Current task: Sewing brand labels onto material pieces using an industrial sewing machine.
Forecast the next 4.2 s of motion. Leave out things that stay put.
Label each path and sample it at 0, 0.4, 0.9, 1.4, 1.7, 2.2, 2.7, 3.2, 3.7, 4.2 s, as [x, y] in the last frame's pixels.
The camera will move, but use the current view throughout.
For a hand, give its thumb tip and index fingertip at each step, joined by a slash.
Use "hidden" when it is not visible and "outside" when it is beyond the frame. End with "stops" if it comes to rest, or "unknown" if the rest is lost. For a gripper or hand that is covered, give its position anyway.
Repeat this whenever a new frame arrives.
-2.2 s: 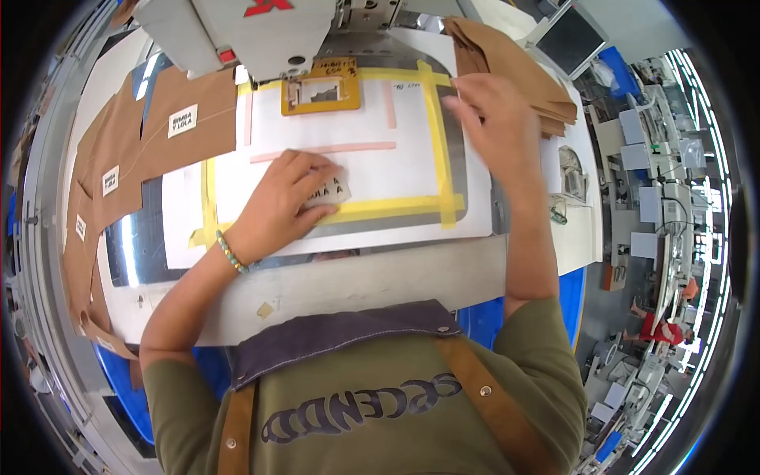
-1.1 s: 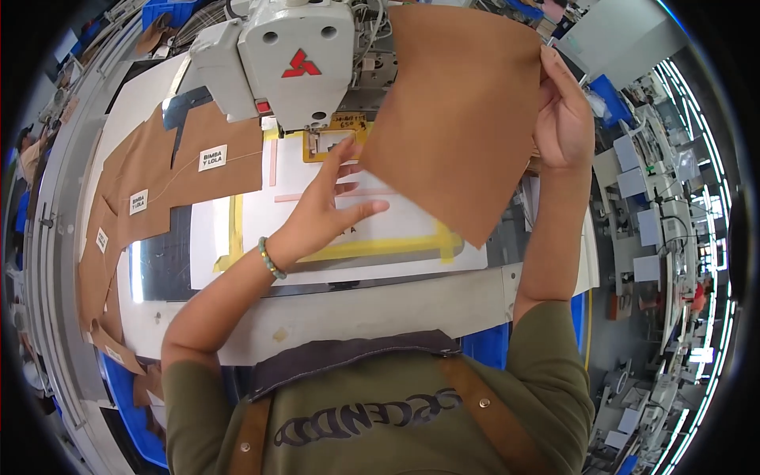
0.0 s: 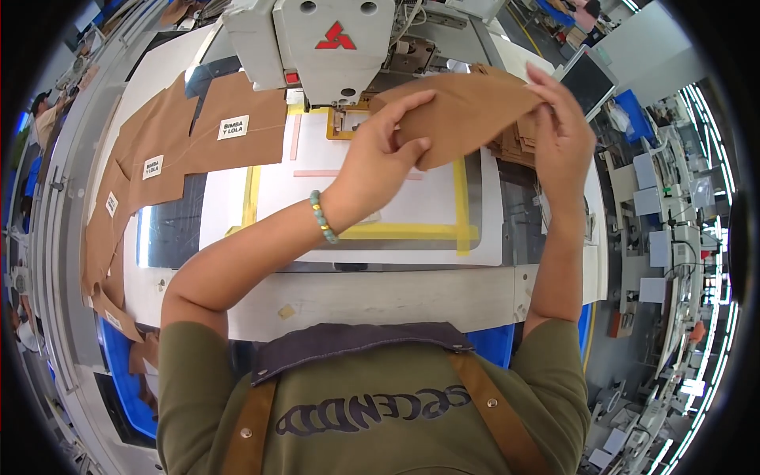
brown fabric piece: [461, 113] [450, 138] [376, 142] [372, 149] [356, 140] [354, 144] [356, 142] [356, 143] [351, 145] [352, 149]
left hand: [424, 146]/[425, 98] [416, 158]/[417, 144] [333, 165]/[338, 148] [323, 205]/[333, 161] [316, 187]/[319, 147] [303, 202]/[307, 164] [302, 203]/[306, 164] [301, 202]/[306, 165] [298, 199]/[302, 163] [293, 188]/[291, 154]
right hand: [534, 103]/[528, 85] [497, 178]/[491, 167] [429, 173]/[420, 155] [413, 186]/[410, 151] [398, 164]/[399, 130] [415, 205]/[415, 165] [415, 203]/[411, 164] [413, 200]/[414, 159] [418, 205]/[412, 171] [385, 217]/[378, 183]

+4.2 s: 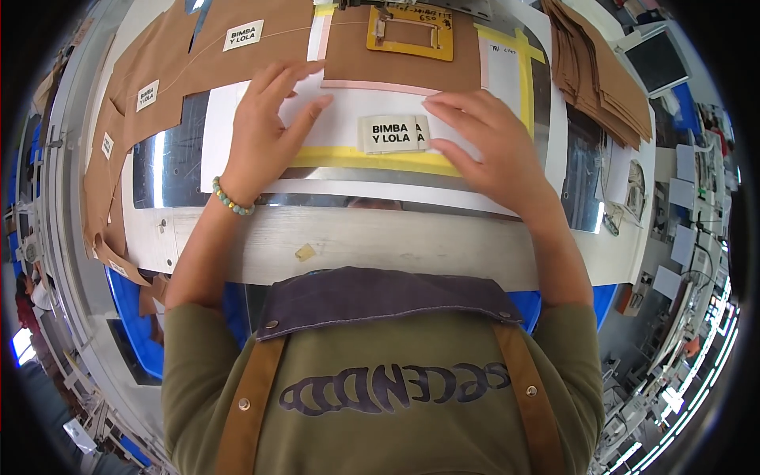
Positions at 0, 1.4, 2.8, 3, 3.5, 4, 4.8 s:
brown fabric piece: [401, 55] [401, 55] [406, 60] [408, 53] [415, 36] [430, 35] [386, 50]
white brand label: [389, 133] [412, 36] [407, 35] [408, 30] [409, 18] [415, 20] [374, 31]
left hand: [319, 103]/[319, 61] [384, 81]/[398, 40] [351, 76]/[355, 37] [348, 75]/[354, 35] [332, 73]/[340, 37] [361, 71]/[370, 28] [359, 66]/[374, 40]
right hand: [437, 147]/[432, 105] [415, 29]/[413, 26] [436, 56]/[403, 43] [435, 53]/[404, 39] [435, 40]/[412, 25] [533, 26]/[525, 17] [522, 29]/[514, 22]

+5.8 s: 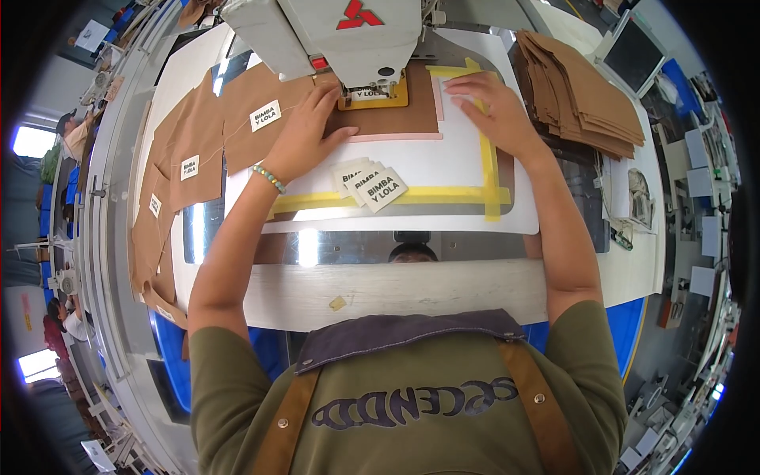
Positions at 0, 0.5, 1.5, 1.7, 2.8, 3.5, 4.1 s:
brown fabric piece: [378, 109] [374, 109] [297, 110] [276, 117] stops
brown fabric piece: hidden hidden [593, 93] [593, 93] [501, 115] [405, 123] [404, 129]
brown fabric piece with label: [265, 114] [265, 114] [208, 144] [190, 140] [185, 154] stops
white brand label: [369, 91] [369, 91] [277, 117] [266, 120] stops
left hand: [349, 130]/[343, 95] [326, 131]/[329, 100] [243, 157]/[250, 145] [217, 150]/[223, 139] [433, 164]/[461, 121] [338, 158]/[347, 139] [345, 180]/[349, 145]
right hand: [456, 104]/[449, 90] [428, 132]/[426, 107] [471, 159]/[469, 147] [512, 135]/[512, 124] [462, 157]/[458, 150] [462, 164]/[457, 130] [472, 177]/[469, 133]

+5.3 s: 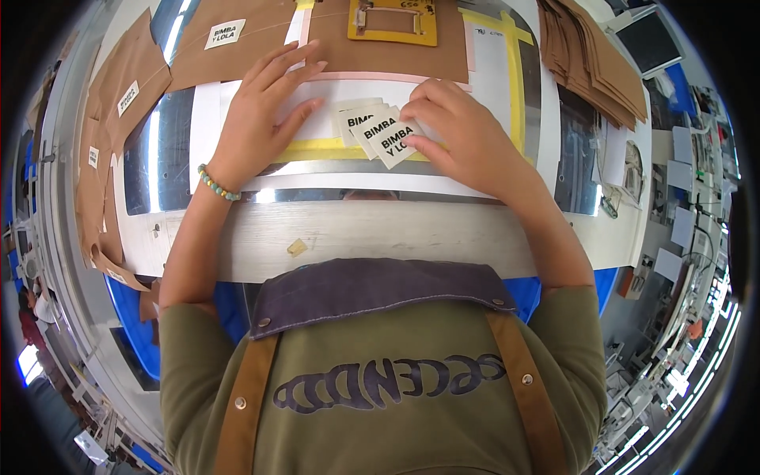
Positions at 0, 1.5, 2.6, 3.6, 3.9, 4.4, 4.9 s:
brown fabric piece: [386, 47] [395, 51] [386, 46] [397, 26] [379, 38] [368, 45] [367, 44]
white brand label: [398, 142] [390, 23] [390, 19] [392, 7] [365, 14] [352, 21] [351, 21]
left hand: [316, 103]/[323, 65] [356, 54]/[367, 27] [325, 50]/[331, 25] [336, 54]/[350, 15] [342, 56]/[354, 20] [341, 54]/[355, 30] [341, 54]/[358, 29]
right hand: [412, 146]/[406, 120] [421, 30]/[406, 23] [413, 33]/[381, 29] [507, 13]/[498, 3] stops

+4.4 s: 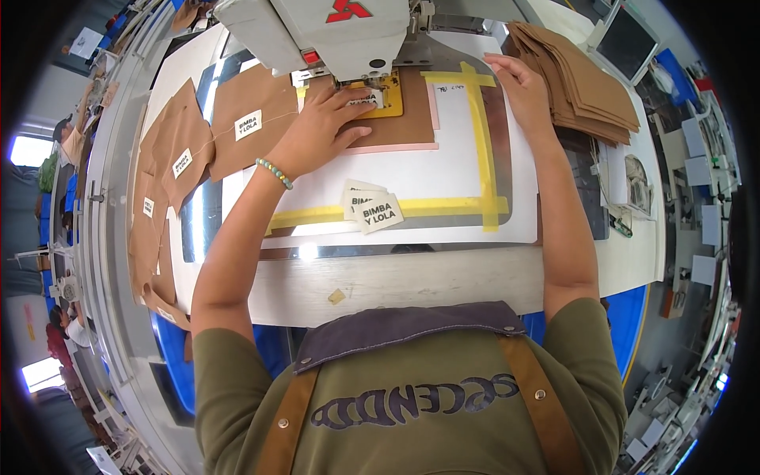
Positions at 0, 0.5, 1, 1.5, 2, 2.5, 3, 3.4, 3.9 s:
brown fabric piece: [251, 121] [251, 121] [251, 121] [251, 121] [251, 121] [251, 121] [218, 125] [175, 151] [173, 157]
brown fabric piece: [382, 121] [382, 120] [366, 105] [369, 104] [402, 113] [369, 120] [323, 132] [252, 115] [254, 107]
white brand label: [248, 125] [248, 125] [248, 125] [248, 125] [248, 125] [248, 125] [212, 135] [171, 162] [173, 160]
white brand label: [367, 100] [366, 100] [361, 87] [366, 86] [366, 86] [364, 120] [319, 140] [251, 120] [252, 113]
left hand: [362, 130]/[370, 108] [362, 130]/[373, 107] [351, 122]/[349, 90] [316, 131]/[317, 93] [348, 123]/[348, 111] [331, 166]/[335, 154] [258, 168]/[262, 158] [198, 158]/[205, 136] [273, 145]/[274, 116]
right hand: [492, 67]/[484, 60] [496, 67]/[487, 61] [578, 112]/[564, 67] outside [443, 151]/[444, 124] [432, 143]/[431, 127] [454, 172]/[443, 162] [557, 131]/[554, 121] [588, 106]/[588, 93]

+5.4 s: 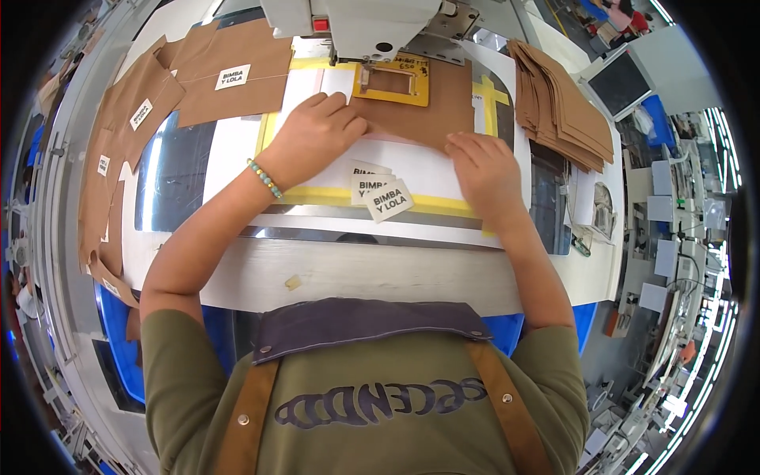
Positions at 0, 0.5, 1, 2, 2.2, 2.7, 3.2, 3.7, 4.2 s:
brown fabric piece: [416, 109] [378, 106] stops
white brand label: [388, 201] [388, 201] [388, 201] [388, 201] [388, 201] [388, 201] [388, 201] [374, 195] [375, 207]
left hand: [348, 135]/[353, 130] [308, 131]/[321, 111] [331, 158]/[339, 116] [326, 156]/[329, 129] [325, 153]/[328, 126] [325, 154]/[327, 114] [321, 147]/[325, 113] [359, 178]/[369, 151] [343, 172]/[347, 154]
right hand: [455, 161]/[449, 149] [440, 142]/[431, 114] [436, 165]/[443, 121] [441, 174]/[439, 134] [440, 171]/[437, 132] [438, 173]/[434, 133] [434, 179]/[429, 147] [402, 183]/[406, 176] [381, 203]/[391, 192]

